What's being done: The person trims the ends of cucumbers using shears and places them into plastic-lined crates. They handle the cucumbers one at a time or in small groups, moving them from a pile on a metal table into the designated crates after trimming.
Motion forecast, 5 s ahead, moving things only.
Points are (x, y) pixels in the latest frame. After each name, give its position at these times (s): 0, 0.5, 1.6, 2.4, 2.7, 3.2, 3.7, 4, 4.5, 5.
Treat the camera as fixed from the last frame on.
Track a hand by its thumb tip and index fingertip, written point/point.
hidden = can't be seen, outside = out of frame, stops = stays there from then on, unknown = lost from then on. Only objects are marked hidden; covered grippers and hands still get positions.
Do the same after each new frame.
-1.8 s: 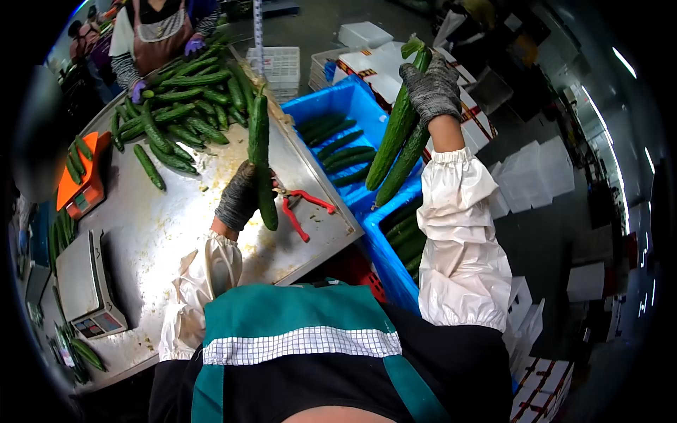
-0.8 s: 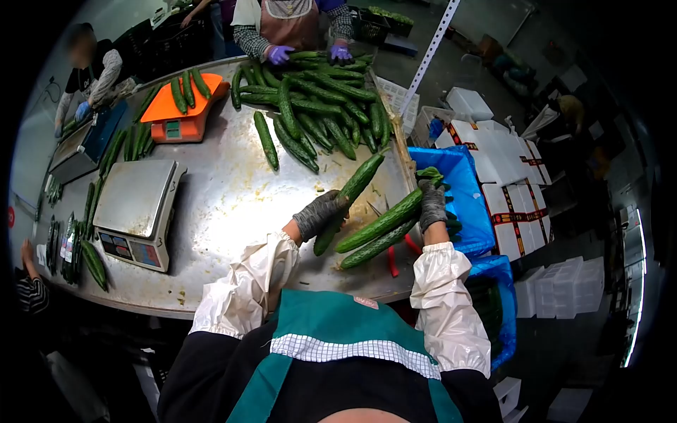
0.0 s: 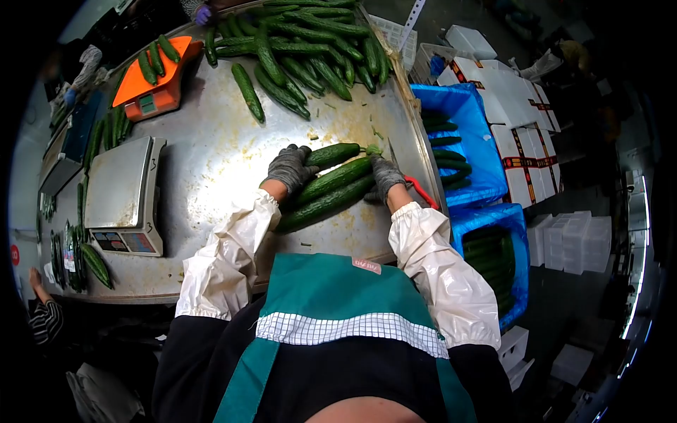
red-handled shears: (408, 180) (402, 182) (412, 197) (413, 190) (411, 189) (408, 213) (402, 200) (400, 198) (409, 192) (415, 220)
single green cucumber: (315, 162) (314, 163) (340, 147) (343, 156) (341, 155) (320, 164) stops
pair of green cucumbers: (328, 196) (336, 199) (336, 199) (336, 199) (336, 199) (342, 193) stops
left hand: (317, 169)/(309, 155) (320, 179)/(313, 146) (350, 147)/(343, 142) (349, 159)/(343, 146) (350, 163)/(345, 146) (355, 188)/(353, 167) (354, 178)/(342, 167) (353, 176)/(342, 165) (354, 177)/(342, 165) (352, 193)/(339, 169)
right hand: (369, 150)/(369, 161) (415, 202)/(427, 189) (407, 225)/(418, 203) (407, 220)/(419, 196) (406, 221)/(412, 201) (410, 246)/(419, 223) (402, 230)/(412, 209) (398, 227)/(408, 207) (404, 221)/(415, 203) (418, 248)/(424, 233)

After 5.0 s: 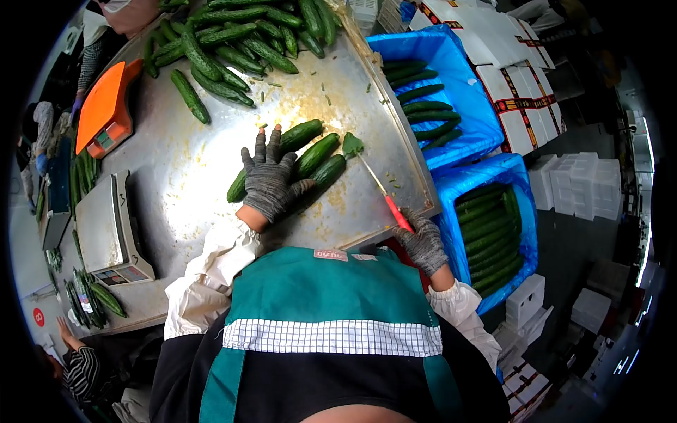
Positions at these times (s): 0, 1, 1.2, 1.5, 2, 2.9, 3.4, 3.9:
red-handled shears: (387, 199) (384, 195) (404, 190) (415, 183) (391, 171) hidden hidden (340, 156)
single green cucumber: (270, 157) (267, 159) (265, 157) (258, 150) (200, 158) (159, 123) (161, 101) (158, 104)
pair of green cucumbers: (303, 178) (282, 190) (275, 183) (267, 174) (209, 181) (159, 141) (160, 122) (158, 123)
left hand: (309, 181)/(291, 157) (314, 203)/(295, 157) (301, 194)/(287, 151) (288, 184)/(281, 137) (221, 194)/(215, 151) (169, 156)/(168, 121) (167, 139)/(166, 103) (166, 138)/(166, 105)
right hand: (396, 229)/(403, 209) (390, 227)/(388, 215) (403, 216)/(404, 205) (409, 212)/(416, 195) (389, 201)/(404, 171) (197, 109)/(188, 76) (203, 95)/(195, 60) (212, 84)/(212, 50)

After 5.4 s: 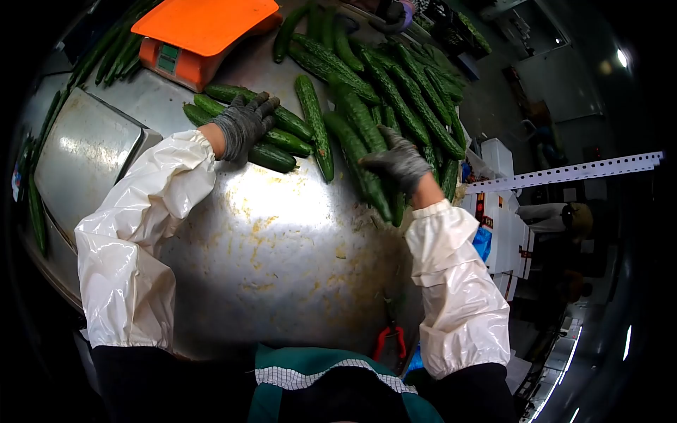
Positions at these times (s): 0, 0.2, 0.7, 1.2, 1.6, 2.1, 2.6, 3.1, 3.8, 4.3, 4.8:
single green cucumber: (261, 109) (261, 110) (276, 105) (274, 103) hidden hidden hidden hidden hidden hidden hidden
pair of green cucumbers: (246, 134) (248, 137) (261, 131) (260, 129) (256, 128) (258, 124) (261, 122) (266, 125) stops
bunch of long cucumbers: (365, 151) (398, 139) (417, 116) (410, 106) (410, 106) (410, 106) (410, 106) hidden hidden hidden hidden
left hand: (240, 157)/(269, 115) (244, 153)/(270, 115) (257, 148)/(284, 112) (259, 144)/(285, 114) (284, 182)/(279, 133) (296, 175)/(276, 131) (303, 169)/(274, 128) (359, 307)/(370, 277) (380, 398)/(389, 396) (388, 401)/(401, 401) (388, 398)/(400, 395)
right hand: (362, 162)/(375, 131) (407, 151)/(413, 122) (425, 122)/(444, 94) (328, 165)/(336, 118) (327, 153)/(342, 128) (334, 148)/(344, 136) (339, 185)/(358, 155) (422, 349)/(438, 342) outside (420, 410)/(419, 412) (420, 405)/(420, 408)

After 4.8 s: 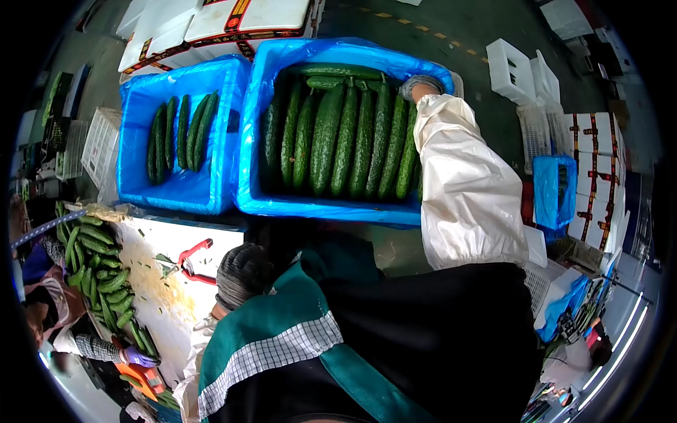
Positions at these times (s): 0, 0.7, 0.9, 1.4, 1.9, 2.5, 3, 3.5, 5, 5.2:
red-handled shears: (182, 264) (182, 264) (182, 264) (182, 264) (182, 264) (186, 263) (181, 284) (175, 315) (186, 262) (187, 265)
pair of green cucumbers: (410, 148) (409, 150) (413, 156) (237, 236) (140, 338) (141, 363) (163, 362) (167, 360) (131, 364) (132, 360)
left hand: (267, 268)/(262, 254) (270, 261)/(265, 253) (268, 261)/(264, 255) (267, 250)/(255, 177) (156, 312)/(168, 281) (156, 349)/(150, 323) (189, 374)/(185, 347) (194, 377)/(192, 352) (138, 356)/(123, 352) (136, 348)/(121, 345)
right hand: (401, 93)/(418, 85) (395, 107)/(408, 89) (410, 107)/(421, 94) (291, 48)/(292, 41) (119, 228)/(119, 204) (211, 276)/(193, 256) (204, 295)/(187, 280) (199, 326)/(175, 308) (206, 269)/(181, 259) (207, 274)/(181, 261)

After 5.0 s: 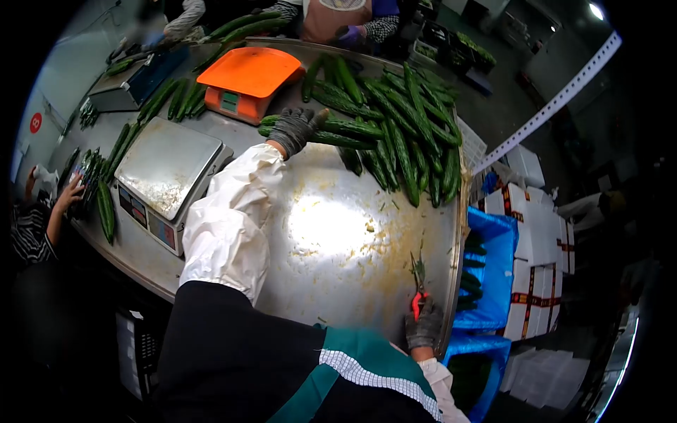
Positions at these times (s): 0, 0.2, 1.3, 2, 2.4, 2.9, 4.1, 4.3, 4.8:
red-handled shears: (419, 294) (418, 296) (418, 296) (410, 279) (410, 279) (410, 279) (410, 279) (410, 279) (415, 289)
pair of green cucumbers: hidden hidden hidden (456, 422) (456, 422) (458, 417) (509, 374) (478, 327) (409, 279)
left hand: (304, 127)/(326, 110) (306, 123)/(324, 106) (315, 141)/(336, 107) (328, 131)/(344, 102) (393, 181)/(412, 150) (457, 265)/(486, 252) (503, 355)/(493, 366) (478, 316)/(479, 325) (401, 296)/(426, 282)
right hand: (412, 315)/(428, 295) (409, 316)/(428, 295) (407, 317)/(428, 295) (458, 378)/(476, 381) (471, 403)/(469, 414) (472, 400)/(468, 409) (522, 340)/(520, 337) (486, 340)/(490, 335) (406, 312)/(424, 299)

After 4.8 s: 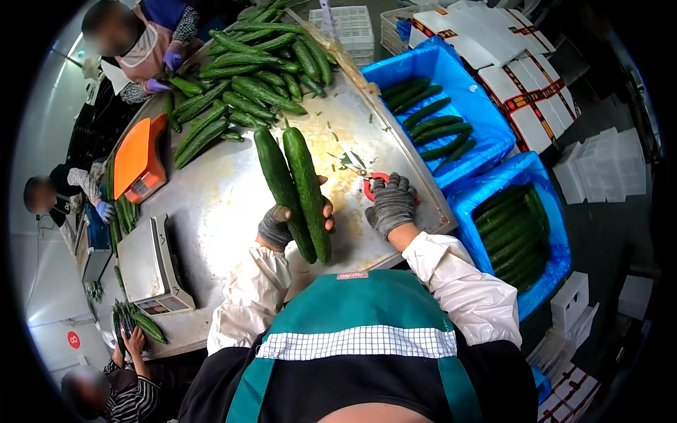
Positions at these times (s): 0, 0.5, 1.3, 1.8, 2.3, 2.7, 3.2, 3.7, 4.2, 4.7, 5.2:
red-handled shears: (370, 180) (389, 199) (382, 204) (382, 202) (382, 209) (379, 209) (375, 210) (379, 204) (411, 196) (385, 197) (379, 184)
pair of green cucumbers: (294, 192) (291, 195) (302, 208) (300, 212) (298, 215) (301, 218) (299, 218) (280, 217) (214, 173) (208, 162) (214, 163)
left hand: (288, 216)/(327, 177) (280, 231)/(307, 204) (286, 242)/(308, 223) (287, 241)/(312, 225) (288, 242)/(304, 232) (293, 244)/(306, 234) (291, 244)/(303, 234) (284, 240)/(297, 221) (222, 179)/(215, 152) (216, 173)/(207, 140) (215, 181)/(199, 150)
right hand: (371, 209)/(381, 183) (398, 222)/(402, 188) (393, 227)/(388, 195) (391, 226)/(387, 199) (391, 233)/(386, 202) (387, 234)/(383, 202) (385, 234)/(379, 205) (384, 225)/(379, 203) (410, 220)/(413, 190) (391, 218)/(390, 187) (394, 215)/(410, 189)

